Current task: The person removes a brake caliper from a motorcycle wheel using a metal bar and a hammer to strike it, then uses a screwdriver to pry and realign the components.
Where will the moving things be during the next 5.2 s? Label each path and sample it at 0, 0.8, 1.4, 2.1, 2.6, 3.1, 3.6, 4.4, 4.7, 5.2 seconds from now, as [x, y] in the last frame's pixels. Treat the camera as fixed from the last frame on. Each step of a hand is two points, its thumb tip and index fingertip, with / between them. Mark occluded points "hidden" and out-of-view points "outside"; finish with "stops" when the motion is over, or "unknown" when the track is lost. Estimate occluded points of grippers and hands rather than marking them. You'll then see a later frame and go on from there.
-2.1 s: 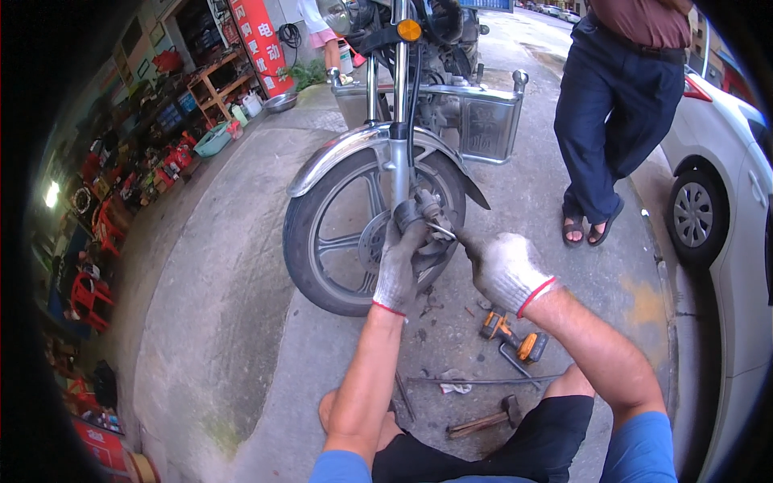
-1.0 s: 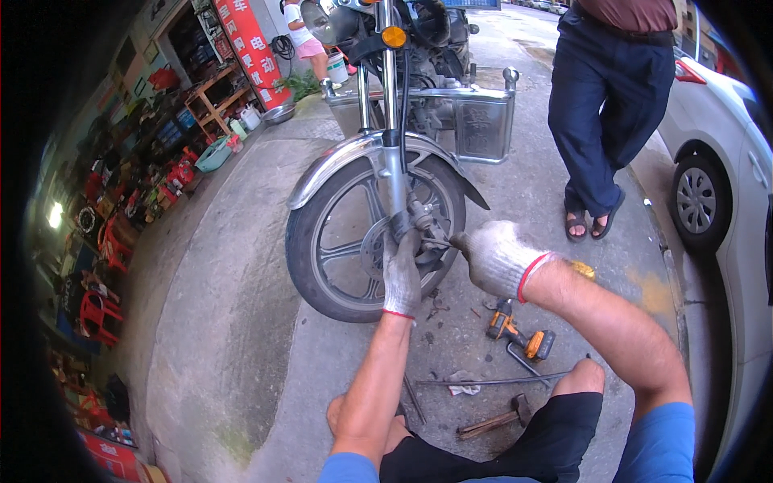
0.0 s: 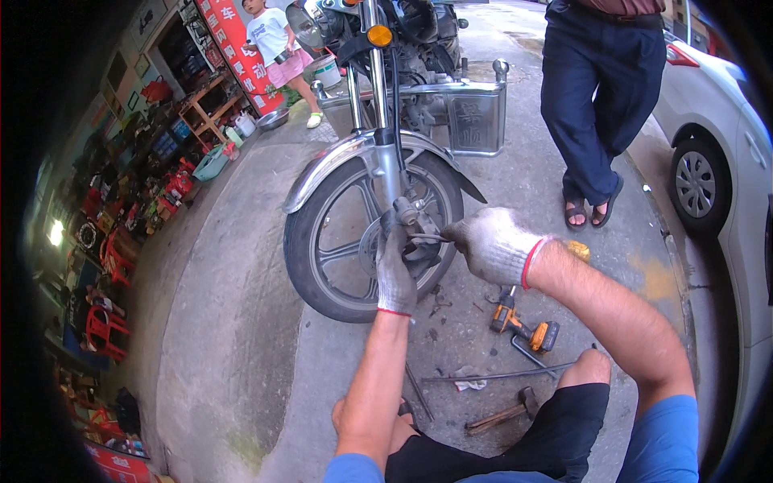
yellow-handled screwdriver: [501, 244] [493, 251] [487, 251] [490, 245] [496, 244] [475, 251] [478, 247] [492, 224] stops
left hand: [396, 222]/[412, 211] [397, 222]/[407, 207] [395, 228]/[411, 218] [386, 219]/[408, 209] [394, 223]/[401, 207] [395, 220]/[400, 208] [396, 225]/[416, 218] [392, 226]/[411, 212] [392, 224]/[415, 212] [381, 223]/[390, 217]
right hand: [477, 248]/[451, 234] [460, 250]/[455, 245] [454, 250]/[451, 247] [466, 248]/[441, 233] [468, 248]/[449, 233] [457, 248]/[458, 243] [466, 248]/[458, 238] [472, 227]/[455, 220] [465, 225]/[455, 218] [472, 225]/[461, 217]

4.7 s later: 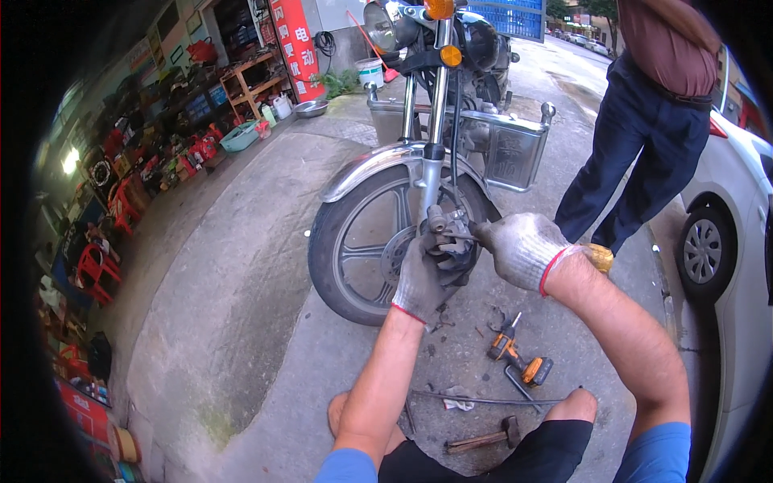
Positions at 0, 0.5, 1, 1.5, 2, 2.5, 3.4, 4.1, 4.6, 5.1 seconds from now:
dark metal brake caliper: [448, 237] [444, 239] [447, 226] [453, 227] [448, 227] [448, 231] [451, 212] stops
yellow-handled screwdriver: [527, 248] [529, 249] [532, 259] [525, 270] [528, 270] [534, 261] [515, 256] [525, 261] [528, 252] [529, 250]
left hand: [433, 235]/[456, 228] [424, 231]/[435, 227] [438, 235]/[451, 226] [452, 238]/[451, 224] [453, 236]/[447, 216] [453, 246]/[446, 222] [443, 218]/[438, 213] [449, 219]/[438, 210] [446, 213]/[432, 210] [449, 213]/[432, 207]
right hand: [502, 249]/[492, 241] [510, 249]/[500, 240] [514, 261]/[504, 249] [509, 263]/[502, 254] [507, 268]/[497, 254] [514, 263]/[499, 249] [510, 257]/[479, 223] [508, 253]/[479, 220] [511, 246]/[481, 217] [509, 245]/[481, 215]

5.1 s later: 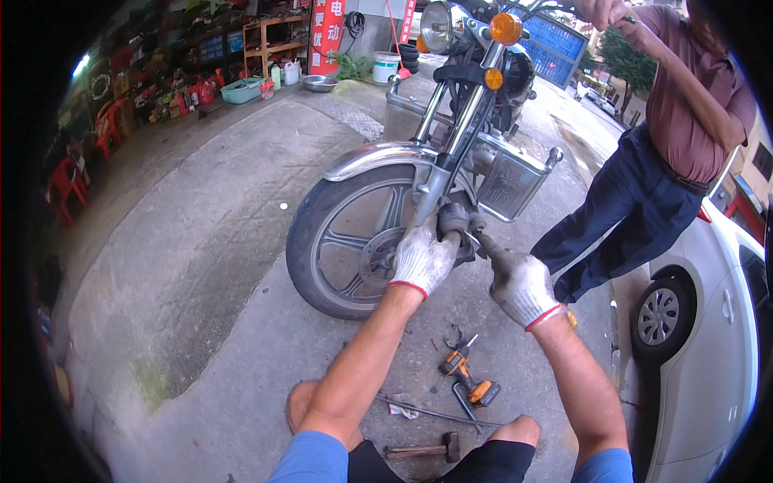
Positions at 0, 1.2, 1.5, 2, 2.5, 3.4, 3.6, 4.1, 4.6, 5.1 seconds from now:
dark metal brake caliper: [459, 225] [467, 235] [465, 233] [460, 233] [453, 234] [453, 238] [455, 236] [450, 238] [444, 236] [443, 236]
yellow-handled screwdriver: [521, 279] [521, 286] [512, 287] [503, 288] [510, 293] [517, 292] [516, 291] [524, 283] [513, 277] [516, 278]
left hand: [456, 226]/[437, 215] [472, 246]/[450, 214] [469, 246]/[448, 214] [459, 240]/[443, 215] [451, 233]/[452, 222] [451, 233]/[449, 222] [452, 232]/[449, 222] [439, 225]/[445, 217] [433, 219]/[445, 216] [432, 222]/[443, 218]
right hand: [503, 270]/[484, 235] [501, 272]/[490, 266] [496, 272]/[486, 262] [486, 270]/[476, 258] [488, 274]/[478, 262] [492, 278]/[482, 264] [490, 276]/[481, 262] [486, 265]/[478, 255] [471, 257]/[468, 251] [471, 258]/[469, 252]

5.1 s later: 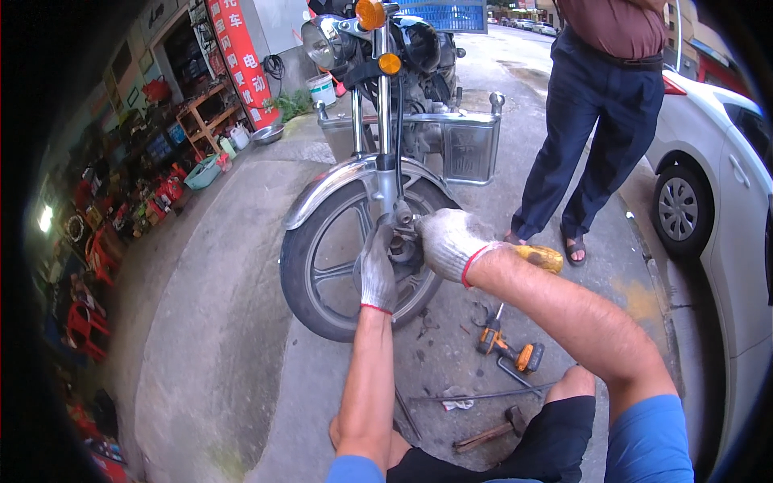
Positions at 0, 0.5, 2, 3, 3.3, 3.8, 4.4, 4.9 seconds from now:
dark metal brake caliper: [403, 235] [398, 237] [405, 231] [414, 236] [419, 244] [435, 260] [434, 285] [429, 289]
yellow-handled screwdriver: [489, 245] [484, 242] [483, 250] [479, 276] [482, 280] [504, 392] [476, 440] [476, 440]
left hand: [386, 227]/[397, 218] [380, 228]/[398, 223] [383, 234]/[404, 227] [417, 255]/[403, 222] [418, 261]/[403, 226] [424, 278]/[409, 240] [418, 290]/[418, 264] [413, 298]/[415, 268]
right hand: [434, 245]/[433, 240] [425, 244]/[424, 239] [458, 246]/[437, 232] [466, 264]/[451, 253] [471, 268]/[454, 256] [498, 367]/[497, 369] [479, 393]/[484, 391] [438, 278]/[430, 272]

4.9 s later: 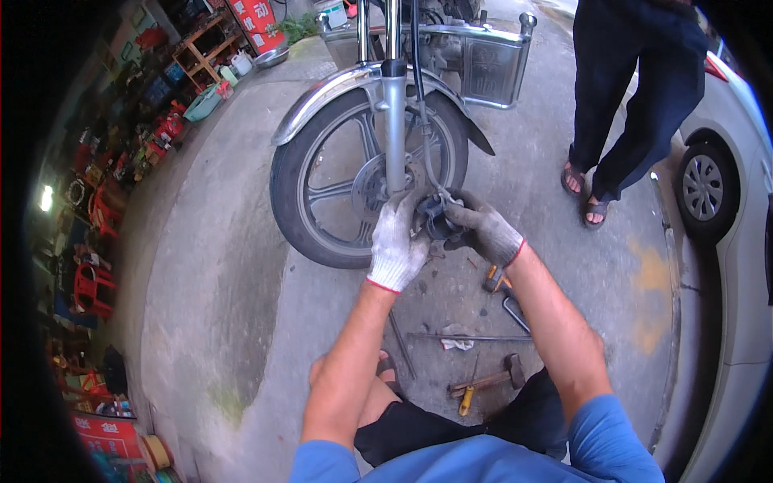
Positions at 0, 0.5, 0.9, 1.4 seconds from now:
dark metal brake caliper: [437, 216] [406, 219] [397, 220] [405, 218]
orange and black cordless impact wrench: [498, 280] [498, 280] [498, 280] [516, 281]
left hand: [417, 226]/[422, 190] [380, 195]/[407, 188] [372, 196]/[394, 190] [383, 191]/[404, 188]
right hand: [448, 204]/[440, 196] [452, 227]/[449, 205] [516, 291]/[528, 281] [514, 305]/[523, 296]

